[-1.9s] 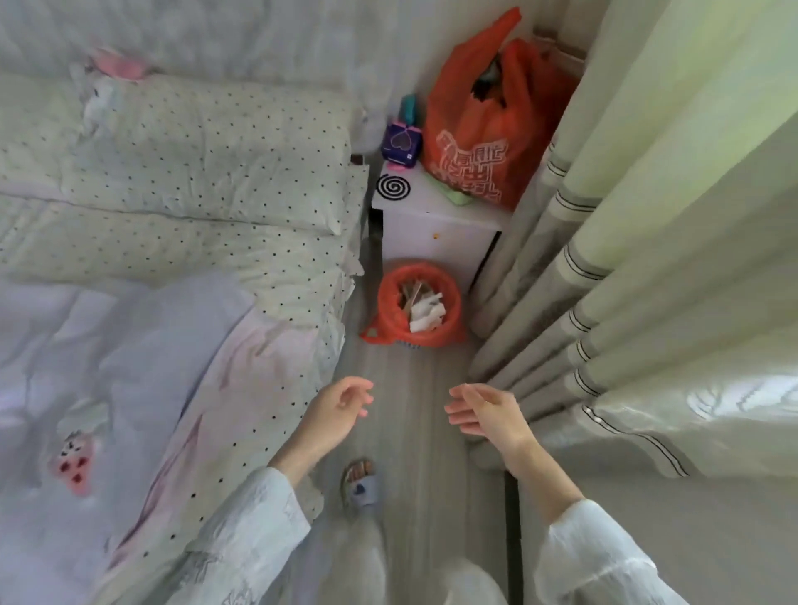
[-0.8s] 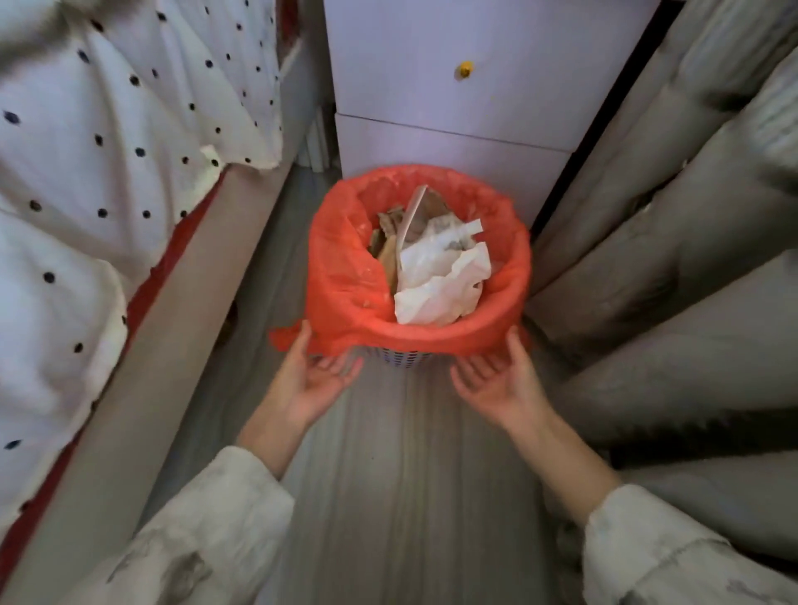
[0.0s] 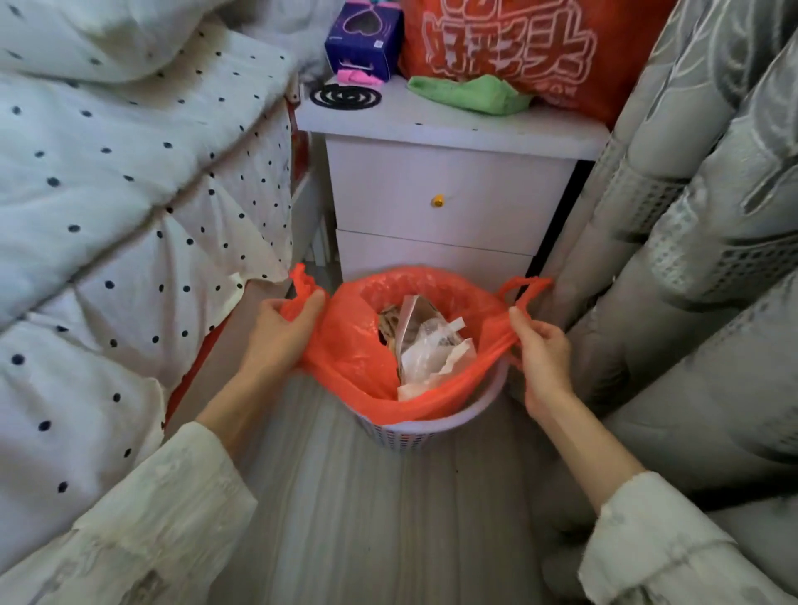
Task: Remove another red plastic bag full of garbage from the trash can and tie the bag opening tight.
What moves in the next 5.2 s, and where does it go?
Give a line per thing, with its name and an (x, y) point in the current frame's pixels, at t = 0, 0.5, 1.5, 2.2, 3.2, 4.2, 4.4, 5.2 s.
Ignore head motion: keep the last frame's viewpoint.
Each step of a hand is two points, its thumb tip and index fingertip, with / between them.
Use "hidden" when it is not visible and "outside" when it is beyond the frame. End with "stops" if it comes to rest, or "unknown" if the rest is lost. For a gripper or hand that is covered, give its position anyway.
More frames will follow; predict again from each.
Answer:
red plastic garbage bag: (411, 343) (413, 329) (389, 293) (387, 327) (392, 375) (390, 387) (390, 388) (386, 341)
left hand: (324, 284)/(308, 306) (319, 190)/(329, 210) (328, 54)/(333, 65) (346, 165)/(316, 93) (383, 293)/(383, 278) (311, 276)/(323, 313) (320, 265)/(328, 298) (315, 157)/(327, 197)
right hand: (508, 310)/(503, 323) (517, 228)/(514, 226) (444, 49)/(436, 96) (456, 111)/(438, 102) (405, 400)/(486, 265) (464, 301)/(452, 320) (480, 271)/(465, 304) (473, 152)/(458, 200)

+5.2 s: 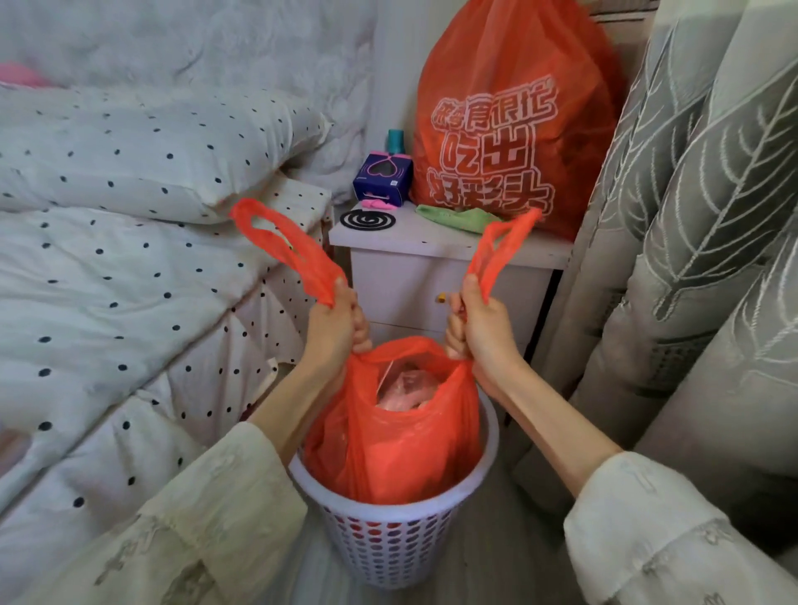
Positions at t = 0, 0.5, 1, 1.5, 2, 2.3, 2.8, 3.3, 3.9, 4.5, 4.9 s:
red plastic garbage bag: (397, 418) (395, 478) (419, 492) (411, 496) (427, 499) (424, 496) (420, 491) (416, 451) (447, 411) (434, 513) outside
left hand: (348, 276)/(356, 304) (412, 399)/(409, 388) (382, 527)/(365, 456) (385, 581)/(357, 462) (376, 568)/(352, 464) (368, 565)/(317, 464) (373, 556)/(321, 464) (380, 565)/(333, 448) (365, 435)/(327, 370) (437, 411)/(442, 410) (413, 446)/(409, 449)
right hand: (463, 273)/(452, 308) (395, 375)/(397, 382) (443, 368)/(458, 400) (444, 354)/(433, 388) (412, 533)/(415, 451) (466, 517)/(463, 510) (445, 494)/(428, 478) (456, 406)/(450, 379) (470, 316)/(474, 341) (438, 378)/(439, 371) (413, 415)/(424, 413)

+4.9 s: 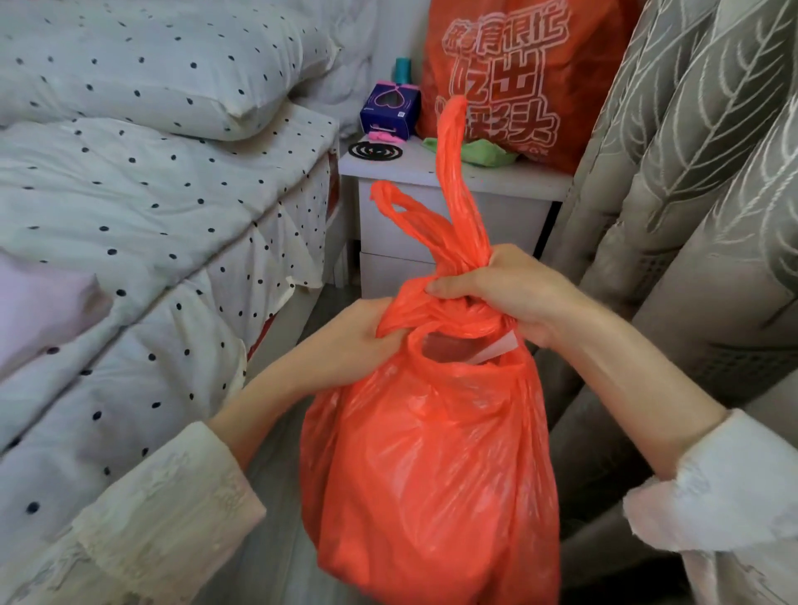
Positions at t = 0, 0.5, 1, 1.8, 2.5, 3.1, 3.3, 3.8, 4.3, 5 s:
red plastic garbage bag: (434, 449) (404, 500) (415, 530) (420, 464) (412, 471) (410, 487) (411, 486) (405, 487) (399, 484) (397, 501)
left hand: (423, 324)/(420, 331) (384, 459)/(382, 449) (395, 447)/(402, 414) (440, 400)/(430, 397) (408, 397)/(390, 371) (408, 421)/(400, 407) (422, 429)/(409, 439) (417, 430)/(416, 438) (395, 381)/(420, 399) (325, 402)/(323, 391)
right hand: (425, 295)/(436, 289) (443, 394)/(435, 418) (453, 447)/(440, 429) (436, 353)/(431, 359) (463, 375)/(471, 391) (428, 383)/(425, 400) (443, 381)/(446, 420) (440, 416)/(430, 410) (424, 409)/(417, 409) (508, 427)/(507, 458)

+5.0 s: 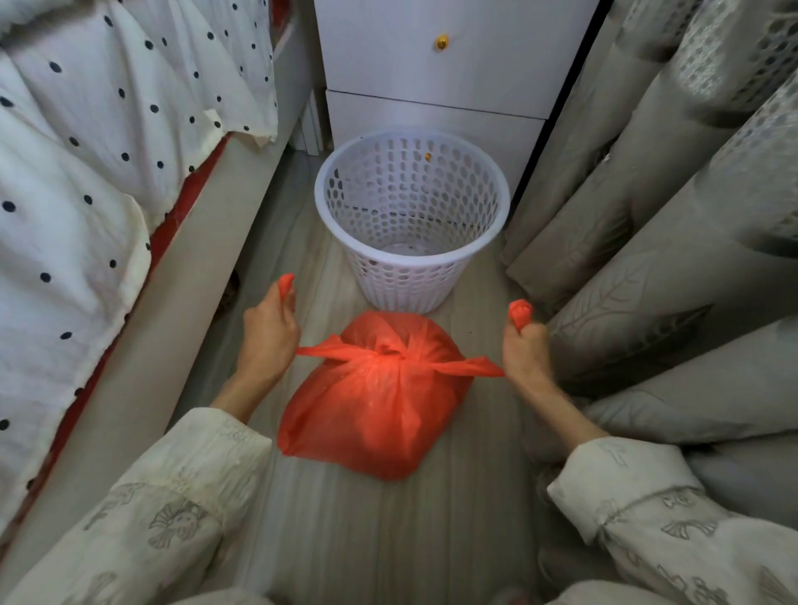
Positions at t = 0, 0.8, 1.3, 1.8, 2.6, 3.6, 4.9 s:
red plastic garbage bag: (380, 393) (376, 378) (381, 385) (382, 417) (381, 432) (382, 401) (399, 421)
left hand: (287, 286)/(285, 274) (351, 297)/(365, 300) (334, 289)/(346, 310) (335, 314)/(340, 326) (336, 246)/(361, 268) (381, 334)/(388, 345) (405, 359)/(403, 365)
right hand: (514, 310)/(511, 344) (446, 315)/(442, 321) (461, 334)/(468, 328) (471, 323)/(456, 341) (351, 370)/(361, 390) (403, 355)/(406, 359) (410, 349)/(405, 335)

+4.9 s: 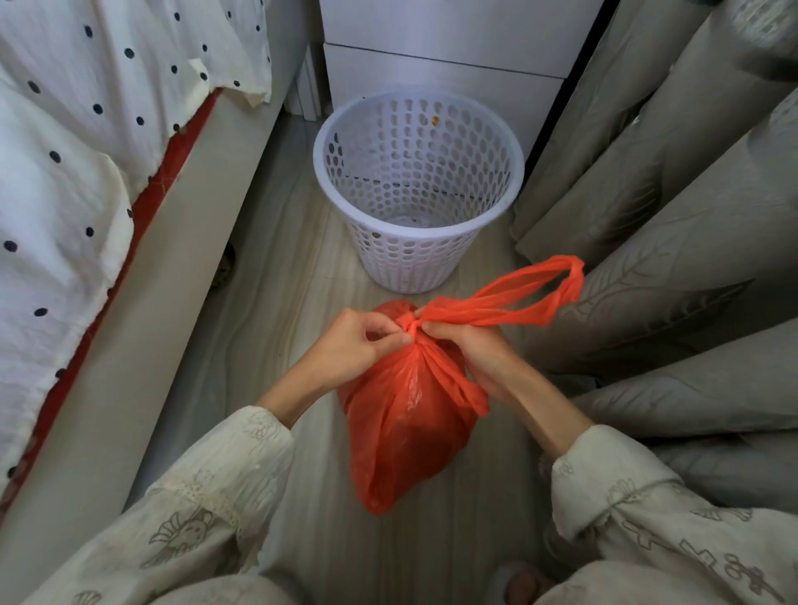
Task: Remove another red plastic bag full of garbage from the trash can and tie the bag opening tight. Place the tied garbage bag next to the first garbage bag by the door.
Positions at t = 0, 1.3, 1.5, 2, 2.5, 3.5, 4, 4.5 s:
red plastic garbage bag: (405, 402) (419, 391) (413, 387) hidden hidden hidden hidden hidden
left hand: (412, 338)/(409, 344) (377, 350)/(367, 353) (379, 378)/(367, 354) unknown
right hand: (417, 327)/(411, 312) (443, 320)/(447, 305) (417, 342)/(414, 324) unknown

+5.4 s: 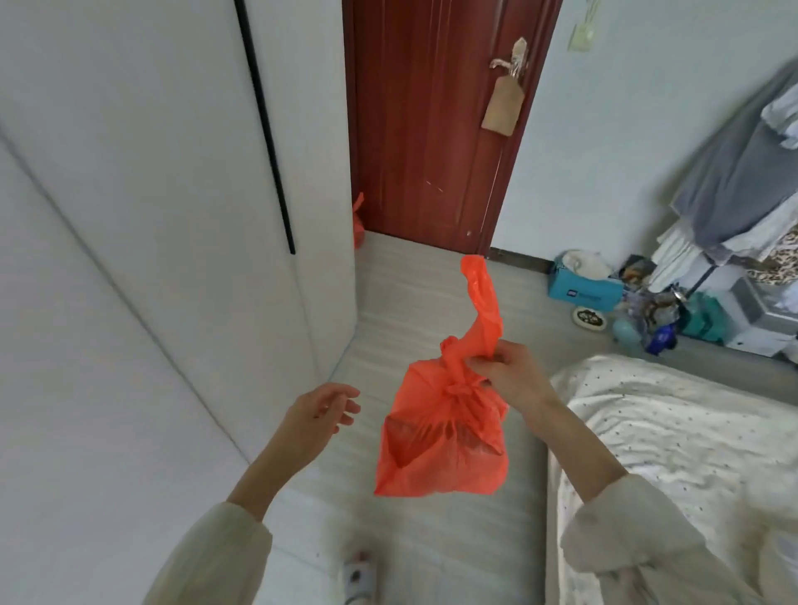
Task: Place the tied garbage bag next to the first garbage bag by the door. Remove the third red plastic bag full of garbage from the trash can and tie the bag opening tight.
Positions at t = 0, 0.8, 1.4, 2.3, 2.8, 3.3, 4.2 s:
red plastic garbage bag: (446, 424) (448, 205) (411, 170) (338, 209) (329, 237) stops
left hand: (342, 398)/(360, 398) (401, 183)/(409, 182) (381, 160)/(388, 153) (330, 200)/(332, 198) (333, 231)/(334, 226) (328, 214)/(330, 216) (411, 171)/(406, 174)
right hand: (467, 364)/(457, 359) (449, 164)/(448, 162) (407, 140)/(408, 138) (336, 188)/(336, 186) (330, 217)/(330, 218) (335, 208)/(333, 206) (383, 161)/(387, 159)

